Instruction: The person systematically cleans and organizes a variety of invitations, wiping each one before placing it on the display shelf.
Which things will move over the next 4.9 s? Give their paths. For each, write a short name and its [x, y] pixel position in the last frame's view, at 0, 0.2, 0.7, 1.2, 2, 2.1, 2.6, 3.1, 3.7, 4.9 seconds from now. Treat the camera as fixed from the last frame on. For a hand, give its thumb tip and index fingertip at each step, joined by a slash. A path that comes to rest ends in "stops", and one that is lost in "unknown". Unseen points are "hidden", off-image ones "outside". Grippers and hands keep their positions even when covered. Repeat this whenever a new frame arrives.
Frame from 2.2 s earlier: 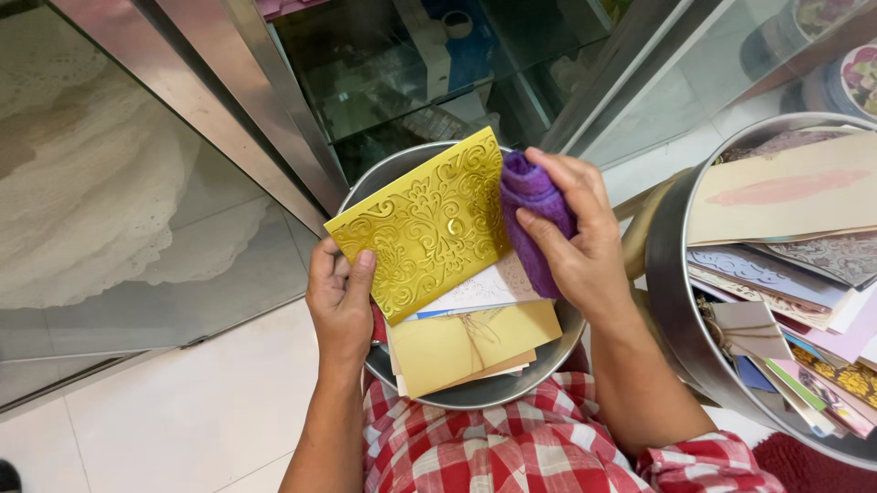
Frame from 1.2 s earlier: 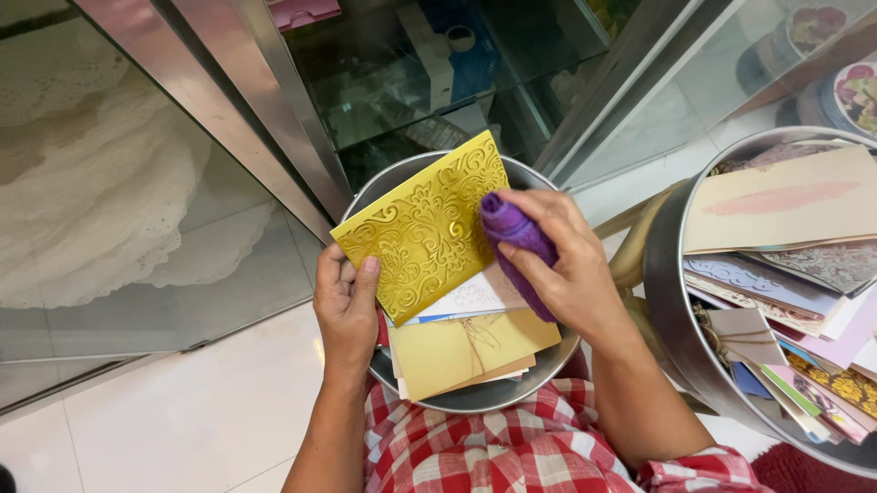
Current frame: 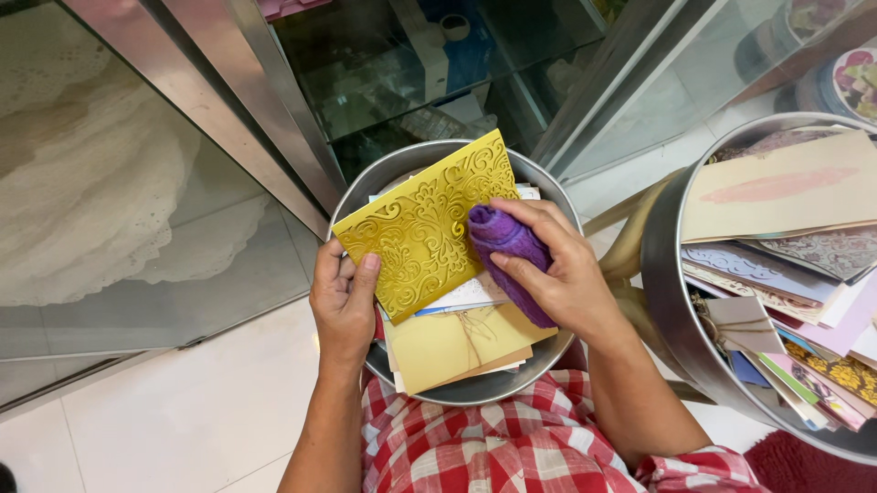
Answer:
rolled purple cloth: [511, 259] [518, 254] [515, 256] [518, 259] [461, 263] [457, 262] [534, 238] [469, 250] [451, 227] [451, 234]
right hand: [494, 259]/[496, 204] [500, 252]/[505, 198] [499, 254]/[502, 199] [502, 257]/[504, 202] [449, 272]/[439, 220] [443, 274]/[432, 224] [518, 234]/[524, 180] [464, 270]/[447, 219] [456, 245]/[438, 205] [462, 252]/[438, 216]

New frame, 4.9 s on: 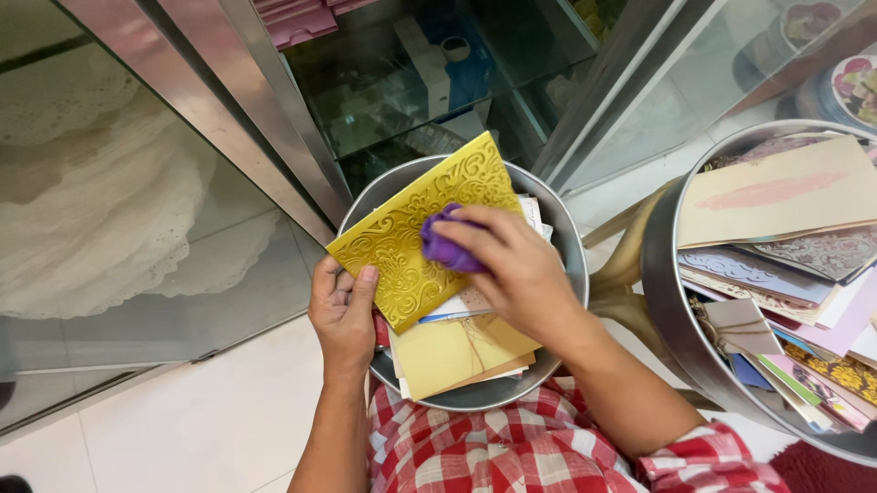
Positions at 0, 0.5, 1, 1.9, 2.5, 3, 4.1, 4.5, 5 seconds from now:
gold embossed invitation: [429, 233] [425, 237] [433, 243] [435, 246] [421, 234] [418, 227] [461, 218] [481, 87] outside
rolled purple cloth: [451, 242] [490, 227] [406, 274] [439, 267] [468, 250] [476, 256] [586, 295] [560, 198] [544, 43]
left hand: [370, 267]/[356, 246] [368, 265]/[355, 241] [369, 267]/[360, 241] [374, 268]/[361, 244] [364, 265]/[346, 240] [356, 263]/[338, 242] [379, 220]/[362, 188] [400, 101]/[380, 70] [426, 6]/outside
right hand: [462, 260]/[438, 225] [484, 245]/[467, 203] [424, 293]/[388, 265] [450, 289]/[417, 259] [478, 269]/[451, 236] [479, 275]/[454, 240] [527, 227]/[519, 232] [548, 108]/[535, 93] outside

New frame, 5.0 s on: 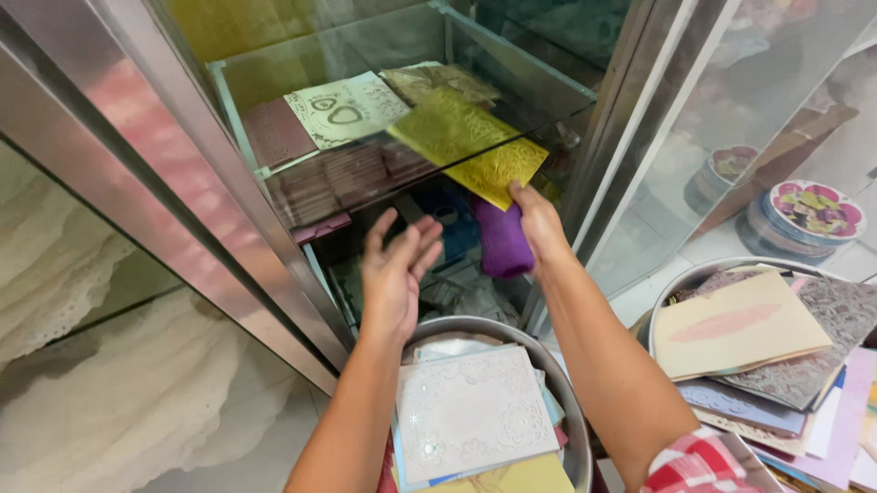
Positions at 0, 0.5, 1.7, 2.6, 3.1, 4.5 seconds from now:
gold embossed invitation: [469, 147] [448, 87] [440, 85] hidden hidden hidden
rolled purple cloth: [503, 237] [458, 147] [462, 148] [486, 283] [494, 389] [436, 432]
white lace invitation: [474, 412] [474, 412] [474, 412] [474, 412] [474, 412] [432, 390]
left hand: [412, 229]/[391, 213] [426, 255]/[413, 232] [434, 263]/[421, 239] [401, 338]/[391, 305] [377, 391]/[379, 366] [370, 431]/[361, 417]
right hand: [505, 187]/[491, 186] [483, 100]/[465, 109] [462, 107]/[457, 111] [473, 273]/[488, 223] [476, 387]/[487, 333] [428, 463]/[423, 417]

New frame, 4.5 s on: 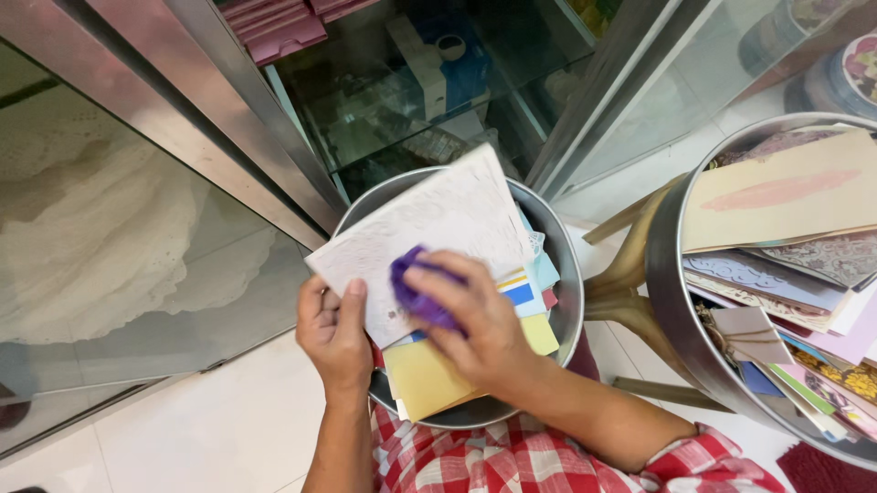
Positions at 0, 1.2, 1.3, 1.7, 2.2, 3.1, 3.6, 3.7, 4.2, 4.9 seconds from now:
rolled purple cloth: [425, 290] [392, 266] [419, 231] [458, 208] [417, 281] [448, 258] [428, 232] [398, 259] [471, 194] [394, 298]
white lace invitation: [422, 246] [449, 244] [435, 257] [427, 255] [425, 240] [419, 237] [435, 256] [446, 245] [423, 259] [430, 241]
left hand: [352, 285]/[341, 270] [382, 283]/[374, 260] [378, 284]/[373, 262] [374, 281]/[367, 261] [359, 277]/[350, 261] [352, 280]/[339, 263] [374, 285]/[365, 265] [374, 284]/[366, 265] [368, 283]/[359, 262] [360, 281]/[351, 261]
right hand: [414, 321]/[410, 274] [395, 285]/[364, 246] [414, 254]/[396, 211] [454, 223]/[445, 173] [423, 306]/[390, 269] [452, 283]/[424, 235] [419, 252]/[403, 208] [395, 281]/[363, 245] [465, 210]/[459, 156] [399, 316]/[363, 282]

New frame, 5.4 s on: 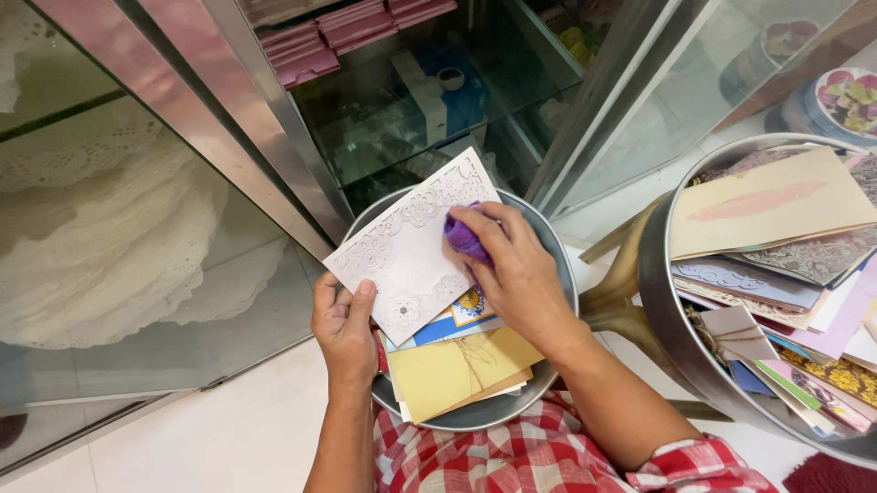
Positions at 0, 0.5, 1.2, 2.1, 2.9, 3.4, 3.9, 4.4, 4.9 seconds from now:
rolled purple cloth: [469, 236] [407, 316] [548, 232] [545, 174] [392, 8] outside [404, 34] [493, 152] [512, 257]
white lace invitation: [421, 246] [424, 241] [414, 240] [455, 61] outside outside outside hidden hidden
left hand: [362, 282]/[350, 266] [360, 282]/[347, 267] [345, 284]/[329, 267] [387, 183]/[359, 136] [415, 210]/[401, 173] [423, 215]/[410, 179] [419, 209]/[409, 175] [393, 237]/[389, 209] [383, 303]/[373, 274]
right hand: [467, 259]/[454, 209] [415, 335]/[377, 305] [540, 202]/[528, 173] [537, 96]/[536, 114] outside outside outside [484, 136]/[499, 98] [497, 243]/[510, 201]

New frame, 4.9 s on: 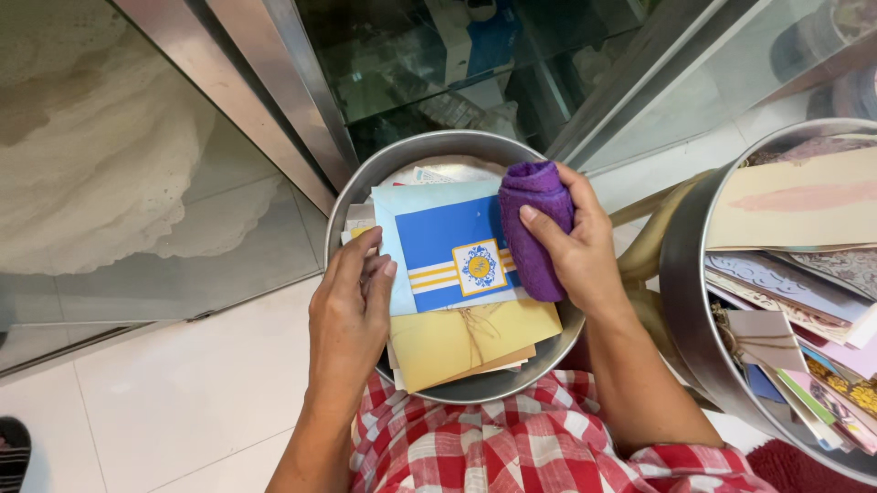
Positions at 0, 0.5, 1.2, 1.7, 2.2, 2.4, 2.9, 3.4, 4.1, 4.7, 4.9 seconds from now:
rolled purple cloth: [536, 229] [539, 232] [467, 226] [491, 182] [456, 202] [470, 176] [444, 197] [420, 248] [445, 242] [495, 185] [453, 211]
blue invitation with yellow stripes: [458, 253] [460, 254] [440, 228] stops
left hand: [387, 265]/[378, 231] [423, 266]/[379, 216] [408, 247]/[388, 208] [408, 246]/[401, 224] [405, 246]/[399, 224] [404, 247]/[399, 225] [389, 241]/[394, 220] stops
right hand: [521, 210]/[543, 163] [531, 208]/[554, 166] [463, 244]/[451, 201] [486, 202]/[486, 156] [455, 224]/[450, 176] [468, 195]/[469, 148] [442, 215]/[439, 168] [419, 265]/[405, 224] [457, 262]/[438, 220] [493, 205]/[493, 161] [460, 235]/[448, 187]

